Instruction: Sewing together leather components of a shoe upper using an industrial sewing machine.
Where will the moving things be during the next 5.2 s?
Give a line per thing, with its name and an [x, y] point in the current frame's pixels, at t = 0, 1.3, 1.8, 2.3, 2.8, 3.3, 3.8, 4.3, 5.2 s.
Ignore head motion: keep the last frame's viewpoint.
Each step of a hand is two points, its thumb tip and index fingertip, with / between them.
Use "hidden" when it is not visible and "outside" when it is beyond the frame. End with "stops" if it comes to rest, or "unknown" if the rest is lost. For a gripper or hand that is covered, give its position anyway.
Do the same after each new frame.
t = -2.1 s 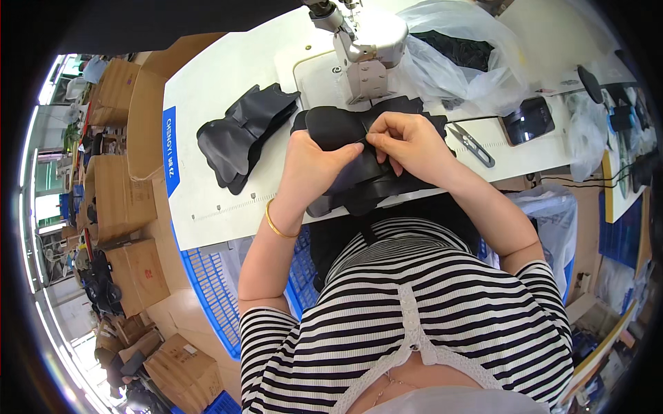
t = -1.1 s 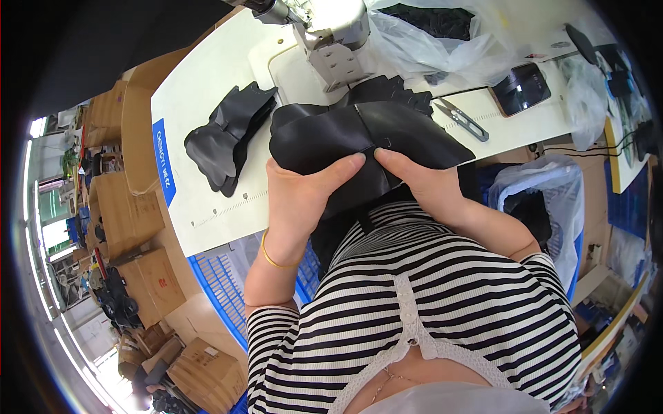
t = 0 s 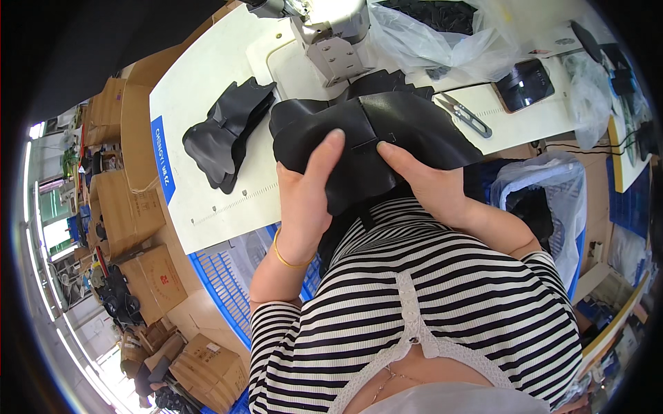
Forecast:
black leather shoe upper: [371, 139] [327, 65] [320, 30] [321, 31] [323, 29] [323, 26] [321, 29] [340, 81] [343, 92]
small black loop tab: [366, 146] hidden hidden hidden hidden hidden hidden [328, 86] [346, 93]
left hand: [339, 137]/[336, 121] [310, 72]/[298, 54] [292, 28]/[288, 15] [292, 30]/[287, 16] [296, 25]/[287, 21] [287, 22]/[286, 17] [254, 34]/[267, 27] [311, 95]/[316, 82] [332, 99]/[314, 75]
right hand: [385, 151]/[381, 128] [375, 41]/[374, 43] outside outside outside outside outside [367, 84]/[366, 55] [364, 103]/[362, 74]

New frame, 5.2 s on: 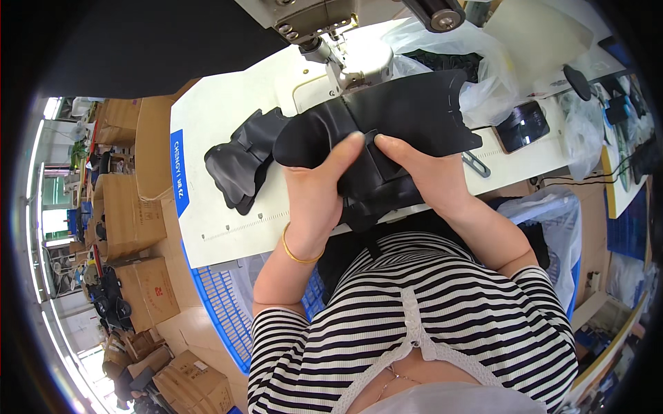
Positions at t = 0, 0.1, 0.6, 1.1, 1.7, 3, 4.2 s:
black leather shoe upper: [368, 135] [366, 135] [359, 127] [351, 69] [354, 68] [340, 73] [245, 153]
black leather shoe upper: [378, 197] [378, 197] [378, 197] [378, 197] [378, 197] [378, 197] [341, 163]
left hand: [359, 140]/[345, 117] [345, 138]/[334, 121] [353, 136]/[342, 113] [328, 72]/[327, 69] [327, 67]/[326, 63] [281, 68]/[286, 64] [327, 154]/[294, 134]
right hand: [384, 145]/[384, 120] [383, 146]/[383, 121] [397, 129]/[393, 115] [395, 55]/[386, 54] [396, 48]/[384, 53] [401, 47]/[393, 46] [441, 82]/[441, 81]

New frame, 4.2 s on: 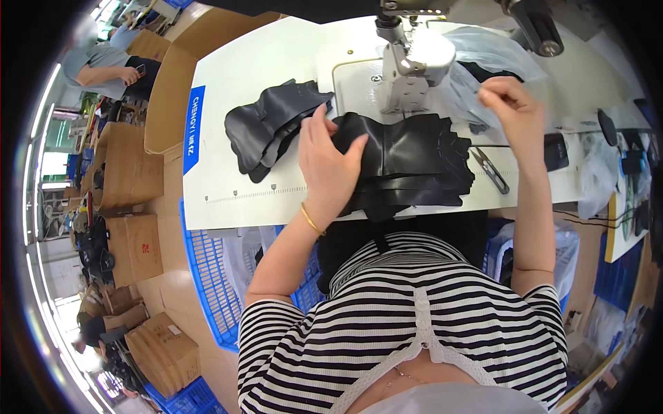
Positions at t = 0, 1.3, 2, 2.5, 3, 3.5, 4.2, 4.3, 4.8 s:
black leather shoe upper: [388, 147] [423, 163] [431, 160] [428, 160] [430, 158] [429, 154] [423, 64] stops
left hand: [359, 137]/[332, 110] [409, 180]/[399, 146] [386, 146]/[390, 133] [408, 166]/[402, 147] [399, 149]/[392, 135] [410, 164]/[402, 139] [394, 61]/[388, 46] [394, 56]/[389, 45] [391, 53]/[384, 46]
right hand: [486, 95]/[485, 93] [463, 166]/[430, 142] [425, 173]/[431, 149] [423, 176]/[429, 155] [425, 172]/[431, 149] [430, 165]/[436, 147] [457, 61]/[451, 64] [455, 58]/[450, 57] [457, 54]/[445, 56]

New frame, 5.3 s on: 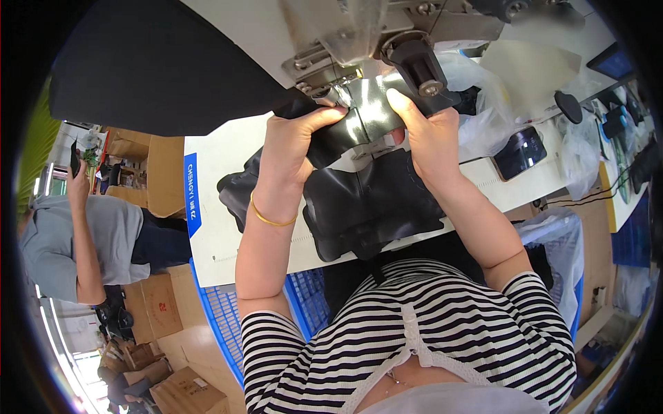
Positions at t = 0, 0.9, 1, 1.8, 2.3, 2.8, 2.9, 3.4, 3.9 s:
black leather shoe upper: [359, 116] [340, 113] [358, 113] [355, 170] [369, 174] [369, 175] stops
left hand: [338, 111]/[332, 100] [296, 112]/[308, 108] [321, 122]/[333, 108] [336, 183]/[337, 165] [360, 186]/[352, 161] [365, 185]/[351, 163] [364, 185]/[351, 165] [362, 185]/[350, 167] [353, 186]/[337, 166]
right hand: [393, 96]/[387, 91] [370, 102]/[377, 98] [382, 97]/[386, 99] [376, 170]/[376, 152] [386, 180]/[386, 158] [386, 183]/[385, 162] [383, 185]/[383, 163] stops

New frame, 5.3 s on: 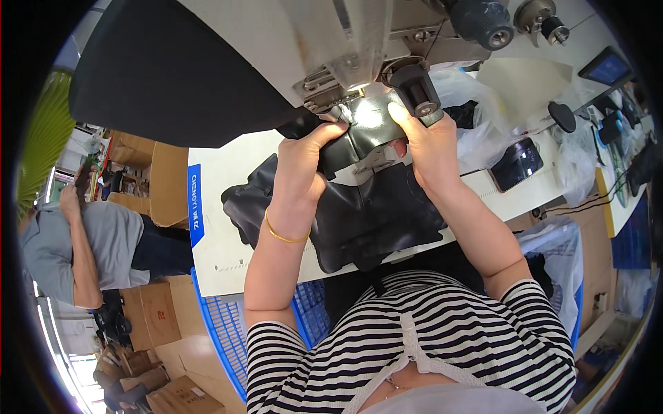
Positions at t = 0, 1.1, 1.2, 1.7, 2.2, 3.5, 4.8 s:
black leather shoe upper: [360, 128] [355, 125] [354, 125] [341, 147] [260, 194] [260, 205] [260, 205]
small black loop tab: hidden hidden hidden [337, 147] [254, 193] hidden hidden
small black loop tab: hidden hidden hidden hidden hidden [457, 109] [368, 209]
left hand: [340, 123]/[336, 118] [332, 123]/[333, 117] [329, 124]/[332, 118] [309, 155]/[302, 136] [236, 200]/[230, 195] [355, 216]/[359, 208] [347, 204]/[353, 205]
right hand: [396, 106]/[390, 105] [392, 103]/[390, 109] [391, 103]/[389, 108] [393, 138]/[390, 142] [348, 233]/[334, 197] [445, 106]/[448, 103] [382, 206]/[371, 200]

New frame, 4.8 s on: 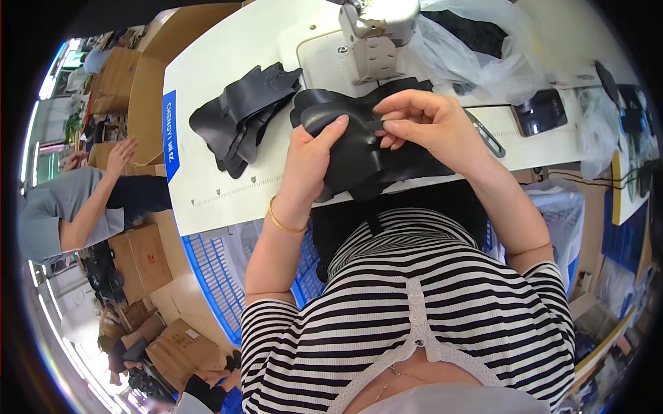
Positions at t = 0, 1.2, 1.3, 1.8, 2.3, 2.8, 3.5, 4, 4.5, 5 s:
black leather shoe upper: [368, 137] [377, 147] [393, 147] [398, 140] [401, 135] [398, 135] [396, 135] [395, 123] [379, 83] [368, 34]
small black loop tab: [374, 125] hidden hidden [402, 152] [406, 151] [407, 145] [407, 137] [395, 129] hidden hidden
left hand: [346, 119]/[353, 121] [387, 153]/[377, 123] [391, 161]/[382, 133] [390, 150]/[379, 133] [399, 153]/[386, 128] [397, 147]/[385, 123] [394, 137]/[382, 116] [387, 132]/[374, 110] [365, 85]/[355, 60] [342, 20]/[338, 12]
right hand: [393, 123]/[377, 115] [443, 176]/[393, 145] [438, 138]/[411, 121] [415, 156]/[411, 144] [417, 150]/[413, 140] [418, 146]/[416, 124] [418, 141]/[415, 118] [442, 116]/[437, 100] [434, 74]/[430, 64] [412, 9]/[406, 17]

